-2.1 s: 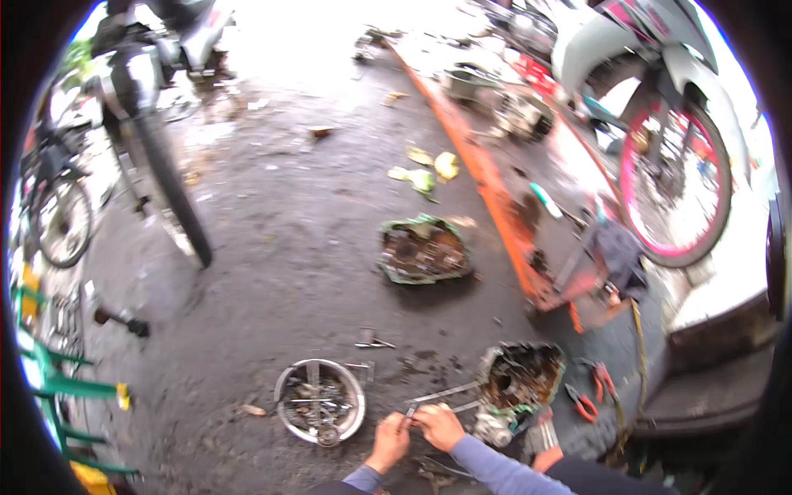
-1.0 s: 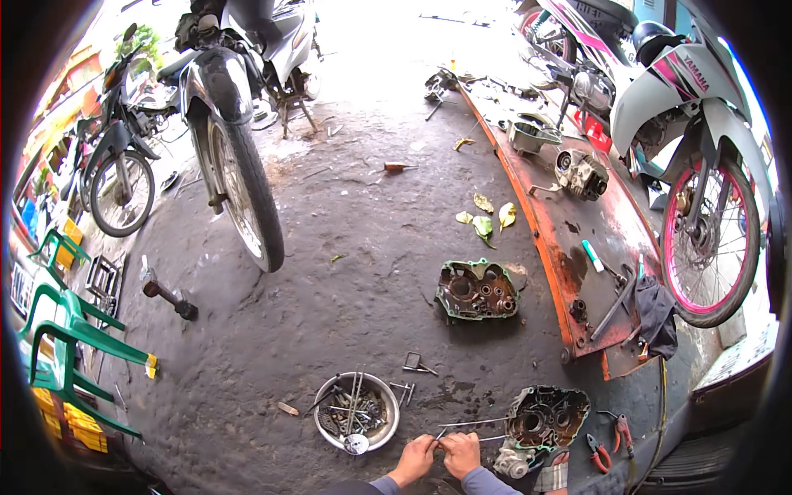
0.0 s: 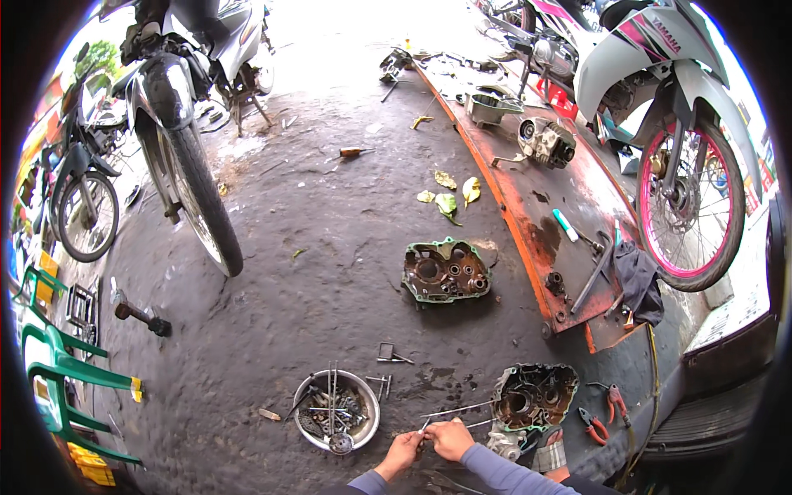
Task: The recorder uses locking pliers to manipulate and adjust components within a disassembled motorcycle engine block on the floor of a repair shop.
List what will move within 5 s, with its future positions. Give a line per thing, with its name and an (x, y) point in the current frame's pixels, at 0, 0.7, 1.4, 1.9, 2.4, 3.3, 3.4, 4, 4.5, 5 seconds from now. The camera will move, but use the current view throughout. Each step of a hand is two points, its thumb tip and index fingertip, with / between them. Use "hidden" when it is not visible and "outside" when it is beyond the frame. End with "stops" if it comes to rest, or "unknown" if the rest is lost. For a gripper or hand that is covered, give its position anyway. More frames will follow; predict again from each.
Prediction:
long steel engine stud bolt: (471, 424) (469, 421) (466, 424) (465, 425) (449, 429) (442, 437) (446, 435) (438, 436) (455, 431) hidden
left hand: (424, 430)/(430, 438) (415, 429)/(413, 435) (418, 430)/(420, 439) (418, 432)/(418, 440) (425, 436)/(421, 437) (406, 436)/(407, 444) (406, 435)/(407, 445) (404, 439)/(404, 443) stops
right hand: (431, 435)/(429, 431) (425, 435)/(422, 433) (426, 437)/(424, 431) (427, 438)/(424, 436) (449, 448)/(455, 437) (508, 343)/(509, 338) (509, 343)/(508, 338) (559, 322)/(561, 314) (421, 445)/(421, 441) (419, 444)/(419, 443)

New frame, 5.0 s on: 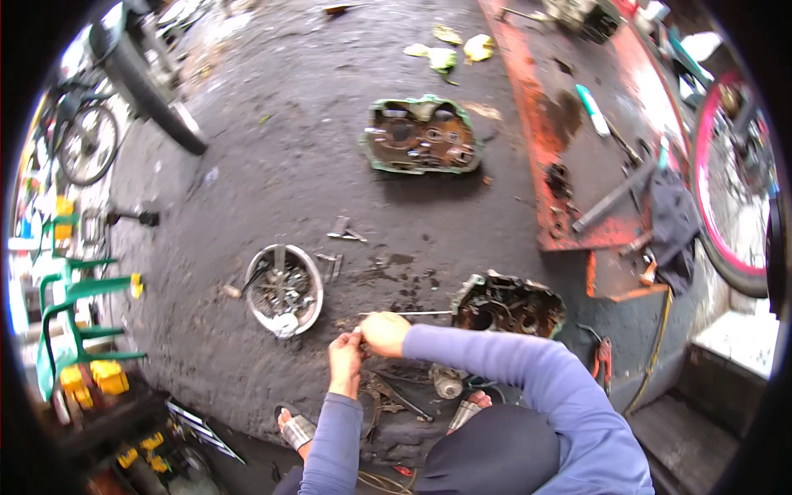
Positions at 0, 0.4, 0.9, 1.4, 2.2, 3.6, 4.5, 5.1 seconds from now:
left hand: (358, 328)/(363, 335) (380, 325)/(382, 329) (382, 319)/(382, 322) (386, 311)/(387, 318) (384, 310)/(387, 323) (385, 310)/(387, 306) (282, 328)/(287, 328) (298, 303)/(308, 300)
right hand: (370, 340)/(373, 338) (386, 334)/(390, 330) (388, 326)/(392, 323) (390, 323)/(393, 318) (389, 323)/(392, 320) (393, 323)/(397, 319) (391, 330)/(381, 321) (402, 336)/(405, 336)

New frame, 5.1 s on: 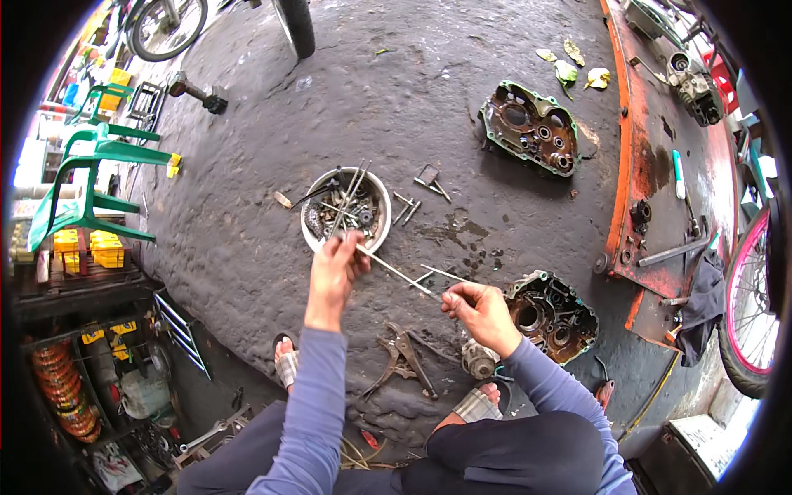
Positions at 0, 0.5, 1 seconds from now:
long steel engine stud bolt: (396, 272) (440, 267) (521, 258)
left hand: (349, 230)/(358, 231) (434, 246)/(432, 229) (469, 464)/(539, 409)
right hand: (448, 298)/(448, 299) (589, 404)/(540, 386) (600, 480)/(578, 454)

